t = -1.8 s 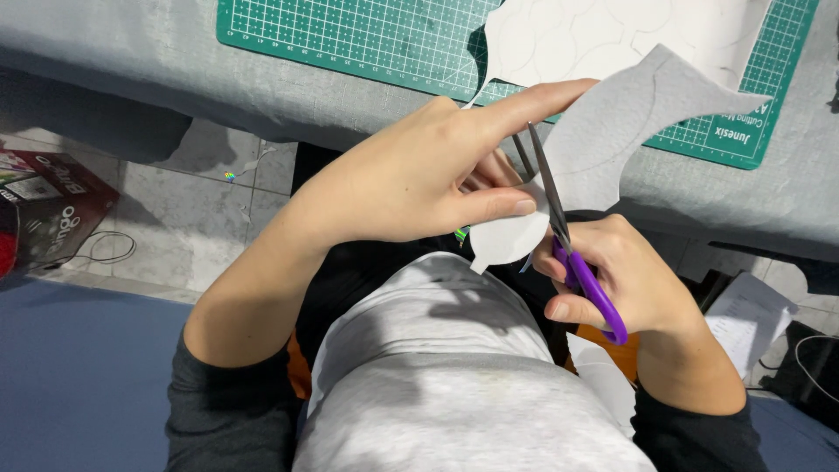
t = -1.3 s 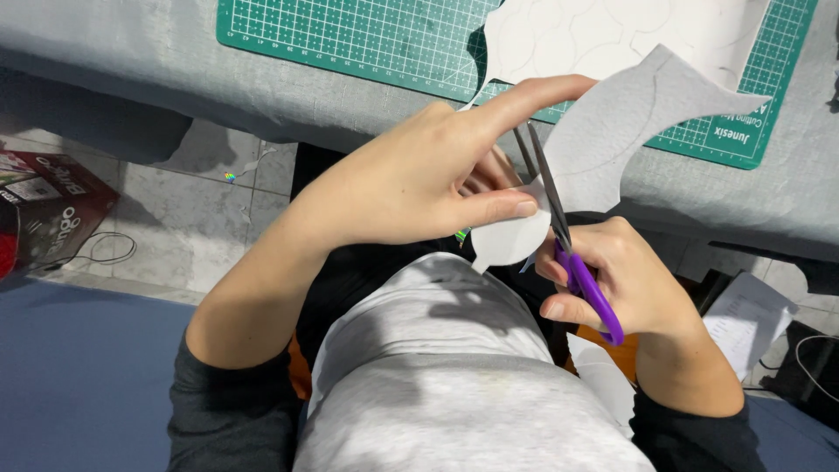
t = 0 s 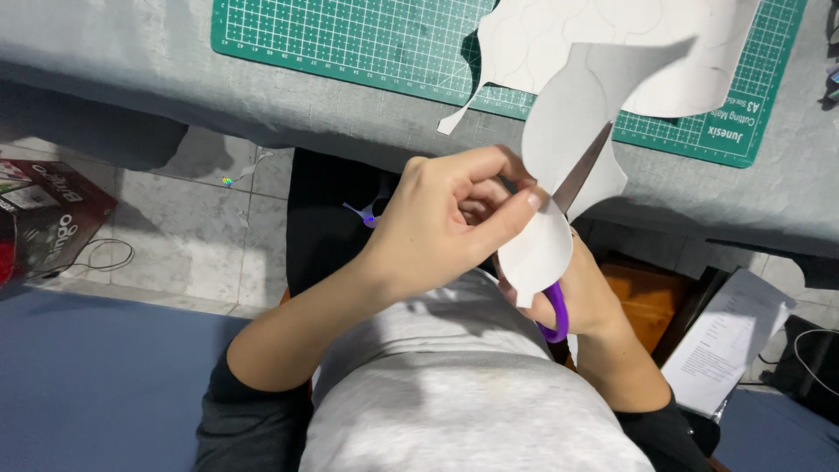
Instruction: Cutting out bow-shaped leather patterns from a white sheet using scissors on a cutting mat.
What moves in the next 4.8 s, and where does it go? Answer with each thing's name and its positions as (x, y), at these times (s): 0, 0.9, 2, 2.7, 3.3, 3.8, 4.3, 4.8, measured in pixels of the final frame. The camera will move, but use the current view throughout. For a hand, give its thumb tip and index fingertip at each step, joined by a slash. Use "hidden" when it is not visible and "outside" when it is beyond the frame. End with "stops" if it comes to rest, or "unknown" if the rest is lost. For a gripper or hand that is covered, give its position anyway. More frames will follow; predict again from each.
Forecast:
left hand: (535, 206)/(537, 197) (543, 185)/(534, 171) (547, 171)/(529, 174) (549, 177)/(543, 170) (547, 172)/(544, 168) (549, 181)/(542, 179) (546, 179)/(542, 178) (544, 186)/(537, 184)
right hand: (509, 298)/(504, 258) (504, 282)/(503, 257) (499, 278)/(506, 253) (490, 273)/(492, 197) (497, 272)/(504, 225) (503, 273)/(511, 222) (507, 273)/(503, 213) (514, 274)/(510, 217)

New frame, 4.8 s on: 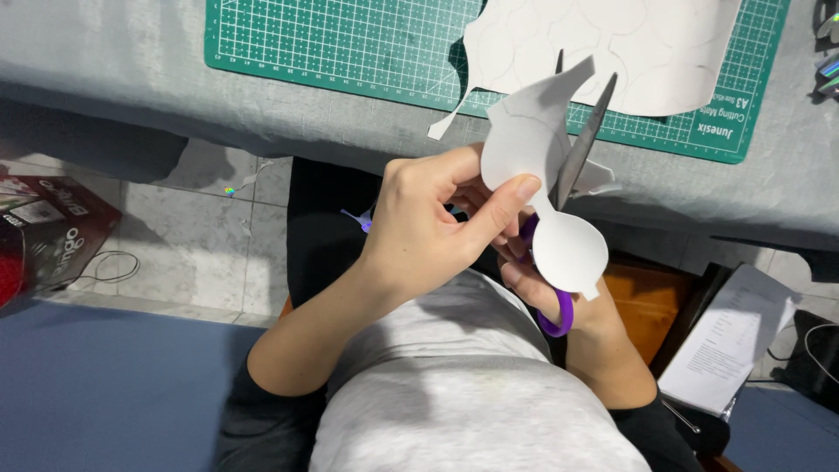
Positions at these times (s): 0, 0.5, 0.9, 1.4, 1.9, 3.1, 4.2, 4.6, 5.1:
purple-handled scissors: (553, 210) (557, 213) (552, 215) (554, 217) (528, 213) (550, 219) (552, 220) stops
white bow-shaped leather piece: (537, 176) (536, 179) (540, 184) (535, 185) (514, 168) (520, 200) (515, 202) (513, 209) (511, 219)
left hand: (530, 188)/(525, 187) (528, 186)/(520, 188) (529, 179)/(511, 194) (524, 178)/(499, 201) (507, 152)/(501, 175) (523, 181)/(486, 205) (520, 176)/(502, 186) (520, 180)/(509, 189) (517, 190)/(504, 201)
right hand: (510, 276)/(504, 220) (513, 278)/(519, 266) (503, 261)/(517, 251) (516, 279)/(513, 247) (488, 278)/(485, 226) (511, 281)/(519, 253) (516, 277)/(532, 261) (525, 282)/(542, 262) (529, 288)/(545, 262)

